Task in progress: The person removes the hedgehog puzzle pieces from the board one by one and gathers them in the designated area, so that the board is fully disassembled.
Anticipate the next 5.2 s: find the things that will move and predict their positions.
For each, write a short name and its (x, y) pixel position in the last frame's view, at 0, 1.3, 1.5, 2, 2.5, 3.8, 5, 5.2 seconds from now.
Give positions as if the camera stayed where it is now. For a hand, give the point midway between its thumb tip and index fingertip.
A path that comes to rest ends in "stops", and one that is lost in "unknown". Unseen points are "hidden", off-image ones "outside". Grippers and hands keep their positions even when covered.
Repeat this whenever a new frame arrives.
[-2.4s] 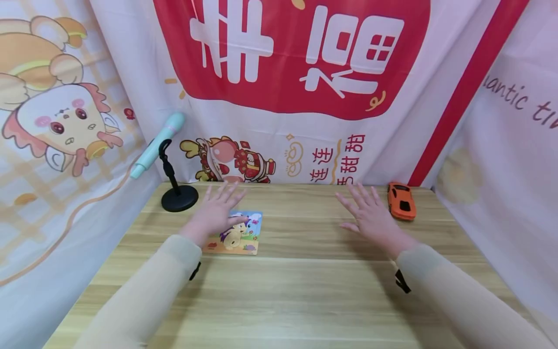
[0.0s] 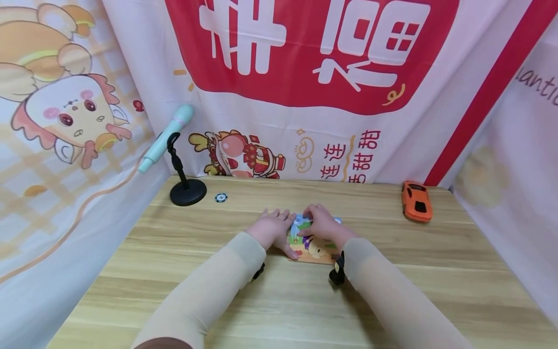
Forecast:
blue and green corner puzzle piece: (300, 224) (300, 224) (300, 224) (302, 223) (304, 219) (347, 213) (366, 227) (366, 227)
right hand: (295, 224) (296, 224) (296, 224) (296, 223) (299, 216) (339, 213) (303, 224) (303, 224)

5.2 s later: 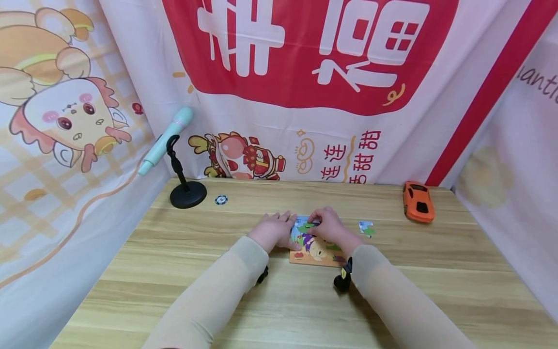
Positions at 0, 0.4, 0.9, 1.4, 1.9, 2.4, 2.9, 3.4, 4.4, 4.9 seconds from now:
green and purple edge puzzle piece: (315, 226) (314, 224) (316, 222) (318, 221) (317, 221) (322, 217) (369, 217) (399, 232) stops
right hand: (303, 225) (306, 224) (308, 223) (311, 220) (312, 218) (317, 215) (362, 211) (394, 226) (355, 218) (320, 230)

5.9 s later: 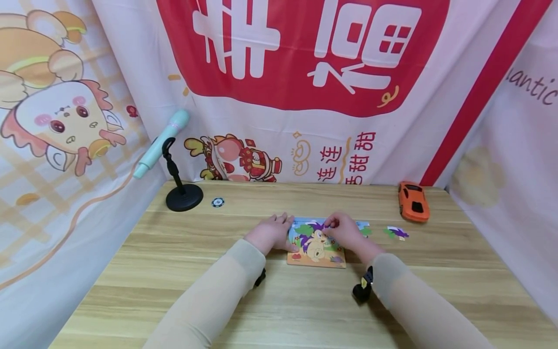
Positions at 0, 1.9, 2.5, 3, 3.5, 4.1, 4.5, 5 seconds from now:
pale blue and purple corner puzzle piece: (329, 227) hidden (430, 240) stops
right hand: (320, 227) (399, 229) (316, 230) (297, 238) (298, 237) (301, 233) stops

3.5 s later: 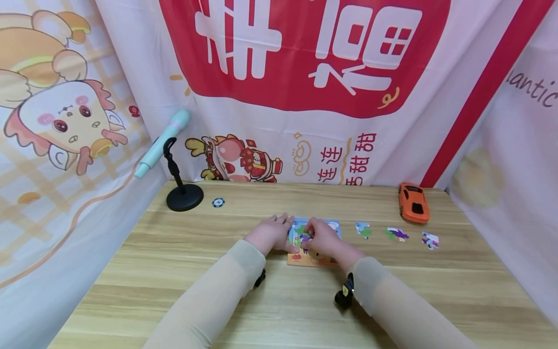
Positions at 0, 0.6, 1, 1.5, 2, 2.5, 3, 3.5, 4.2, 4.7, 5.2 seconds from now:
purple-spiked edge puzzle piece: (301, 242) (301, 240) (301, 240) (301, 240) (308, 232) (362, 231) (369, 252) stops
right hand: (298, 237) (301, 234) (301, 233) (301, 233) (312, 225) (360, 227) (368, 246) (357, 231) (307, 242) stops

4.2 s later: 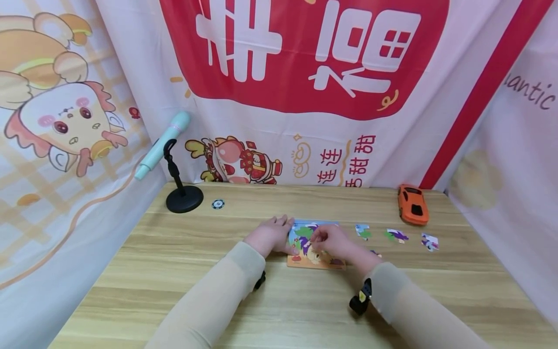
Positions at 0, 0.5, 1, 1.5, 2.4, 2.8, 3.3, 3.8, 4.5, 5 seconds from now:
tan hedgehog-body puzzle piece: (314, 245) (312, 246) (313, 245) (312, 243) (349, 221) (393, 232) (399, 254) (404, 257) stops
right hand: (307, 243) (304, 247) (305, 246) (305, 244) (341, 224) (387, 238) (392, 259) (379, 240) (323, 244) (315, 244)

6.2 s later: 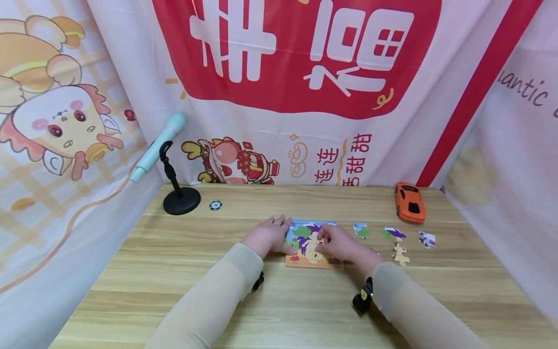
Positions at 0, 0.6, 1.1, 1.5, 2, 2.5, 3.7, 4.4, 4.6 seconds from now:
tan and blue edge puzzle piece: (323, 242) (322, 241) (325, 238) (331, 231) (387, 221) (427, 256) (434, 265) stops
right hand: (312, 243) (314, 241) (315, 239) (322, 234) (376, 225) (417, 258) (393, 249) (294, 252) (294, 253)

